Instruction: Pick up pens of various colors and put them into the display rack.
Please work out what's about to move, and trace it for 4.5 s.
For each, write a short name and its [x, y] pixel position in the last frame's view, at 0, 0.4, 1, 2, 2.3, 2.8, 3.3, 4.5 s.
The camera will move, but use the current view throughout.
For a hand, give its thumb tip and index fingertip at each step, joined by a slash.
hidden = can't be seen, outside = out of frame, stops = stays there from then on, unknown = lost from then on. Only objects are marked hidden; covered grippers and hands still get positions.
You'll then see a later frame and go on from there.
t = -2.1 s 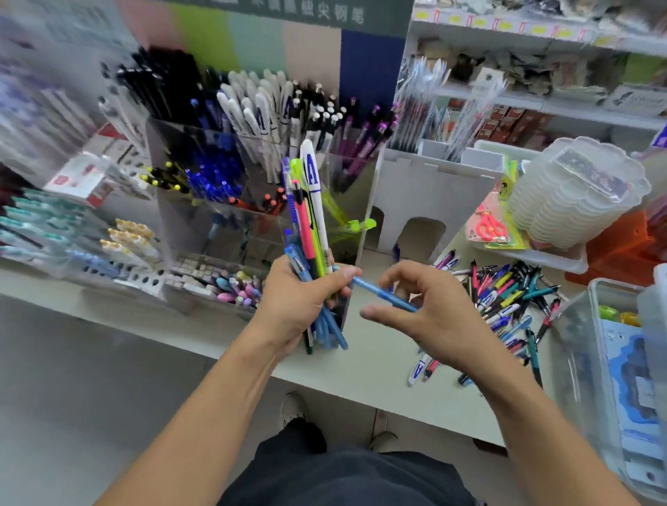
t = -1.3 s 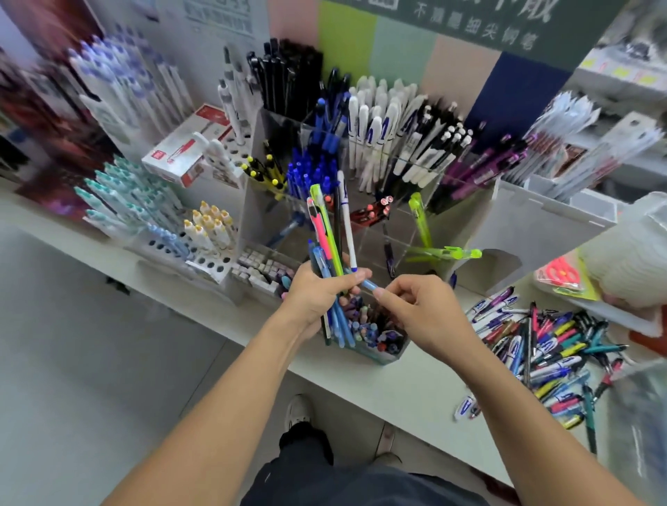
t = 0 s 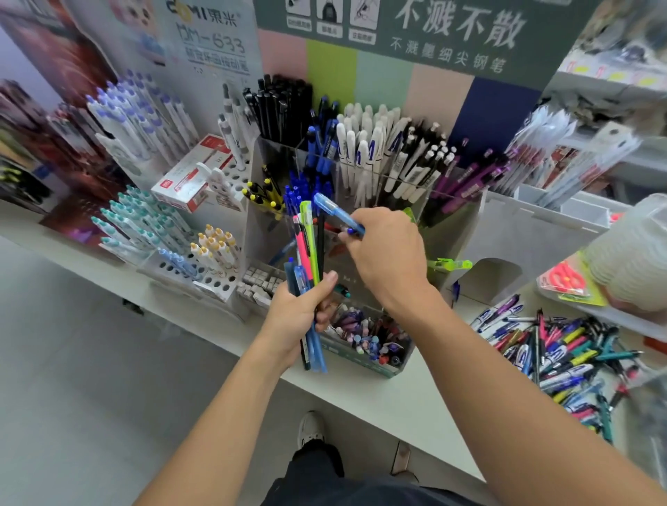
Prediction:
bunch of assorted pens: [306, 284] [309, 272] [285, 272] [298, 234] [318, 252] [354, 274] [363, 291] [228, 289]
light blue pen: [352, 223] [483, 228] [348, 268] [380, 130] [438, 143] [545, 197] [524, 205] [298, 250]
white pen with blue clip: hidden [408, 240] [333, 283] [373, 145] hidden hidden hidden hidden
lime green pen: [312, 248] [305, 230] [284, 230] [317, 197] [360, 212] [443, 244] [411, 249] [411, 249]
black pen: [320, 245] [317, 230] hidden hidden [348, 207] [379, 229] [395, 249] [240, 250]
white pen with blue clip: hidden hidden hidden hidden hidden hidden [382, 251] [227, 260]
clear pen with violet-blue cap: hidden hidden hidden hidden hidden hidden [381, 218] [213, 243]
pink and black pen: [303, 256] [298, 246] [272, 242] [298, 198] [334, 219] [364, 238] [371, 255] [218, 261]
left hand: [337, 273]/[320, 289] [353, 263]/[352, 266] [326, 269]/[326, 279] [331, 223]/[322, 235] [366, 251]/[349, 265] [391, 265]/[388, 280] [399, 288]/[376, 299] [248, 275]/[246, 282]
right hand: [340, 228]/[353, 236] [437, 243]/[430, 246] [322, 296]/[331, 295] [366, 126]/[382, 144] [383, 141]/[388, 171] [490, 206]/[487, 191] [499, 203]/[468, 217] [309, 245]/[304, 242]

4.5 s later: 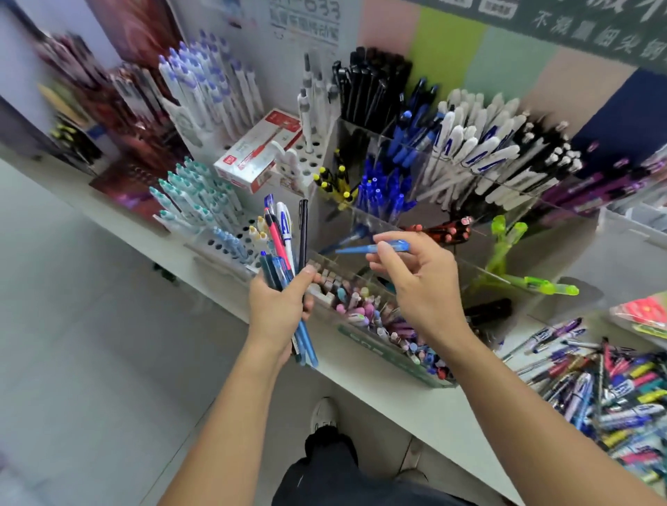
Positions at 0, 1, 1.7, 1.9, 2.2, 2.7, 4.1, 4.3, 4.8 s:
bunch of assorted pens: [287, 280] [354, 259] [333, 248] [322, 241] [331, 243] [401, 264] [395, 271] [386, 281] [411, 325]
black pen: [302, 240] [566, 65] [391, 92] [410, 56] [380, 92] hidden hidden hidden hidden
white pen with blue clip: [289, 248] [373, 214] [351, 205] [337, 199] [348, 203] [468, 224] hidden hidden hidden
clear pen with violet-blue cap: [276, 230] [372, 183] [348, 169] [331, 169] [342, 173] [424, 200] [431, 225] [480, 205] [490, 313]
pink and black pen: [279, 248] [358, 217] [336, 205] [322, 202] [332, 202] [409, 221] [426, 248] [417, 256] [432, 281]
left hand: [309, 267]/[305, 274] [389, 250]/[382, 252] [369, 235]/[364, 241] [358, 225]/[351, 231] [368, 223]/[362, 232] [448, 245]/[441, 259] [427, 274]/[436, 265] [415, 284]/[421, 277] [450, 311]/[463, 293]
right hand: [383, 245]/[377, 240] [619, 41]/[608, 15] [389, 99]/[390, 69] [402, 47]/[418, 15] [364, 75]/[377, 72] [500, 177]/[501, 187] [452, 187]/[459, 206] [531, 162]/[530, 173] [499, 320]/[500, 311]

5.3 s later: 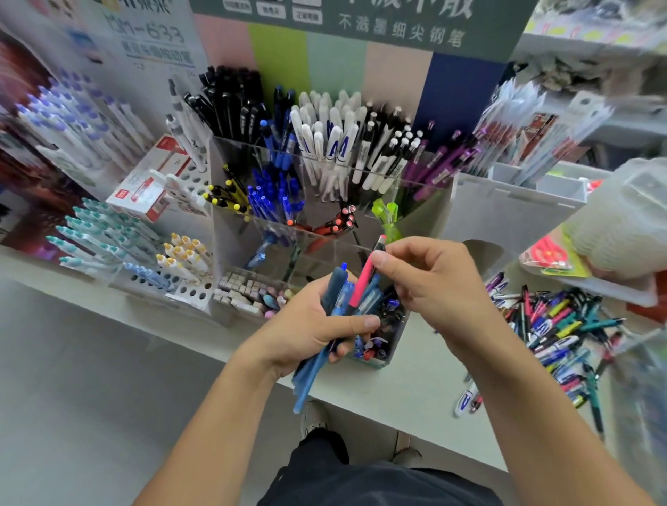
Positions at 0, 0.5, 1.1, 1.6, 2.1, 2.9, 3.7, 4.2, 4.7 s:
bunch of assorted pens: [331, 323] [323, 284] [229, 310] [274, 324] [314, 334] [300, 330] [185, 319] [188, 323] [208, 315]
pink and black pen: [363, 280] [528, 142] [357, 267] [366, 297] [356, 291] [340, 282] stops
small bunch of light blue pens: [323, 349] [324, 294] [233, 315] [276, 326] [317, 344] [343, 343] [252, 228] [232, 250] hidden
dark teal pen: [321, 318] [310, 264] [215, 293] [268, 312] [311, 315] [299, 328] [195, 335] [200, 339] [213, 328]
clear blue ballpoint pen: hidden hidden hidden hidden [326, 289] [308, 304] [186, 303] [193, 311] [218, 297]
left hand: [381, 324]/[360, 306] [357, 240]/[343, 252] [247, 265]/[248, 262] [293, 285]/[301, 283] [359, 302]/[363, 306] [328, 307]/[330, 298] [183, 276]/[205, 283] [188, 283]/[205, 284] [216, 283]/[237, 278]
right hand: [372, 252]/[374, 264] [578, 111]/[591, 108] [364, 261]/[366, 257] [365, 286]/[371, 294] [353, 275]/[355, 280] [349, 289]/[335, 275] [282, 198]/[279, 193] [255, 238]/[244, 233] [248, 249]/[235, 234]

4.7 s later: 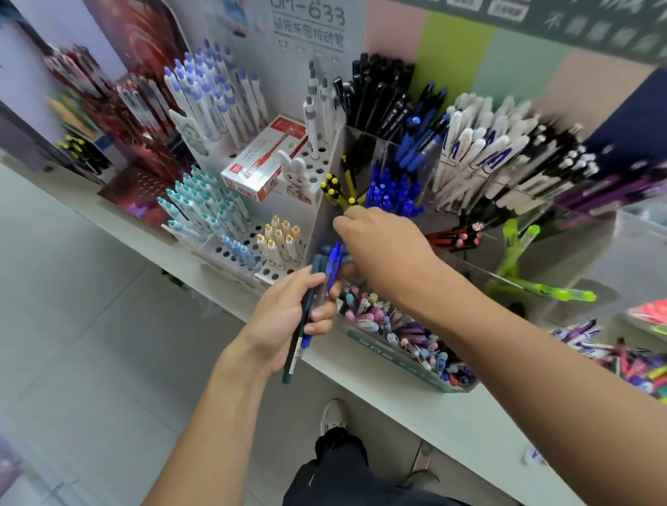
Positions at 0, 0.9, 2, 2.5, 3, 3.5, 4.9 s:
dark teal pen: [303, 318] [364, 263] [382, 268] stops
clear blue ballpoint pen: [324, 290] [512, 292] [409, 181] [392, 202] hidden hidden hidden
bunch of assorted pens: hidden hidden hidden hidden hidden [621, 370] [581, 374]
left hand: [325, 276]/[345, 274] [373, 243]/[392, 236] [369, 210]/[365, 181] [381, 223]/[374, 175] [373, 203]/[364, 167] [601, 431]/[583, 387] [574, 393]/[562, 375]
right hand: [357, 246]/[344, 228] [548, 279]/[548, 287] [413, 155]/[412, 162] [399, 215]/[400, 196] [417, 206]/[412, 180] [626, 431]/[641, 448] [618, 442]/[620, 457]

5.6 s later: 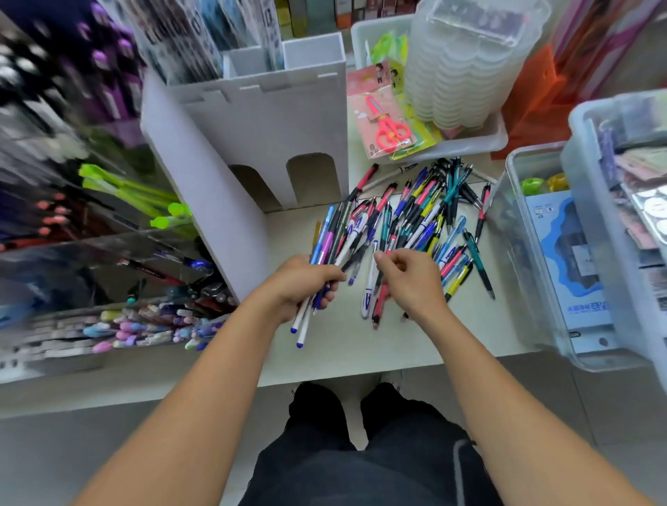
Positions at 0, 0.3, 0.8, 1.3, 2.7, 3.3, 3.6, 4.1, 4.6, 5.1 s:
bunch of assorted pens: [325, 266] [307, 288] [174, 259] [26, 270] outside outside outside outside outside outside
pair of white pens with blue clips: hidden [341, 264] [174, 238] outside outside outside outside outside outside outside
dark green pen: hidden [325, 251] [173, 216] outside outside outside outside outside outside outside
left hand: [343, 280]/[339, 280] [334, 312]/[319, 306] [231, 270]/[211, 261] [33, 224]/[22, 237] outside outside outside outside outside outside
right hand: [378, 249]/[383, 275] [359, 187]/[345, 185] [214, 78]/[173, 99] [98, 210]/[82, 171] outside outside outside outside outside outside

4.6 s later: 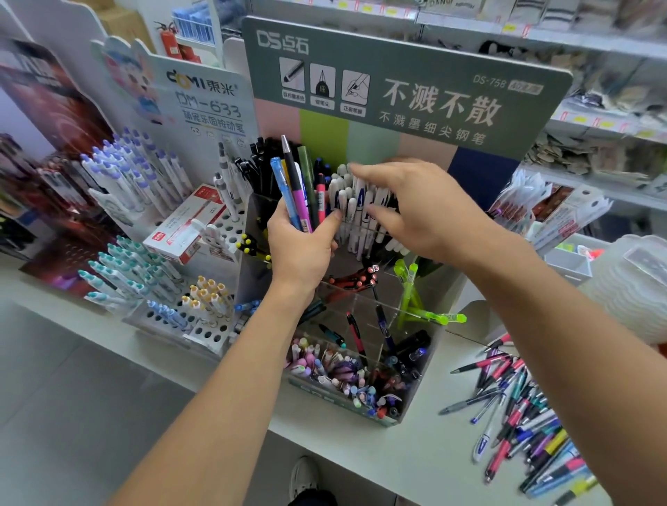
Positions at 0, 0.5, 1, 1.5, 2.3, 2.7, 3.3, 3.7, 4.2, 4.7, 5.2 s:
bunch of assorted pens: [301, 207] [308, 204] [308, 196] [310, 193] [310, 191] [318, 188] [297, 186] [299, 185] [301, 252] [351, 319] [284, 343]
dark green pen: [310, 191] [319, 191] [318, 180] [322, 180] [324, 177] [332, 177] [312, 175] [313, 172] [308, 225] [393, 310] [451, 301]
left hand: [337, 208]/[320, 204] [354, 215]/[326, 195] [347, 196]/[326, 186] [340, 190]/[327, 189] [337, 187]/[330, 190] [343, 191]/[331, 195] [331, 193]/[317, 183] [321, 188]/[310, 176] [338, 262]/[340, 244] [389, 308]/[378, 318] [308, 321]/[314, 334]
right hand: [368, 203]/[351, 156] [367, 212]/[364, 170] [363, 208]/[367, 173] [357, 191]/[337, 176] [380, 185]/[384, 166] [373, 191]/[376, 192] [341, 187]/[351, 180] [336, 180]/[338, 176] [365, 196]/[362, 204] [427, 271]/[428, 280] [484, 288]/[484, 270]

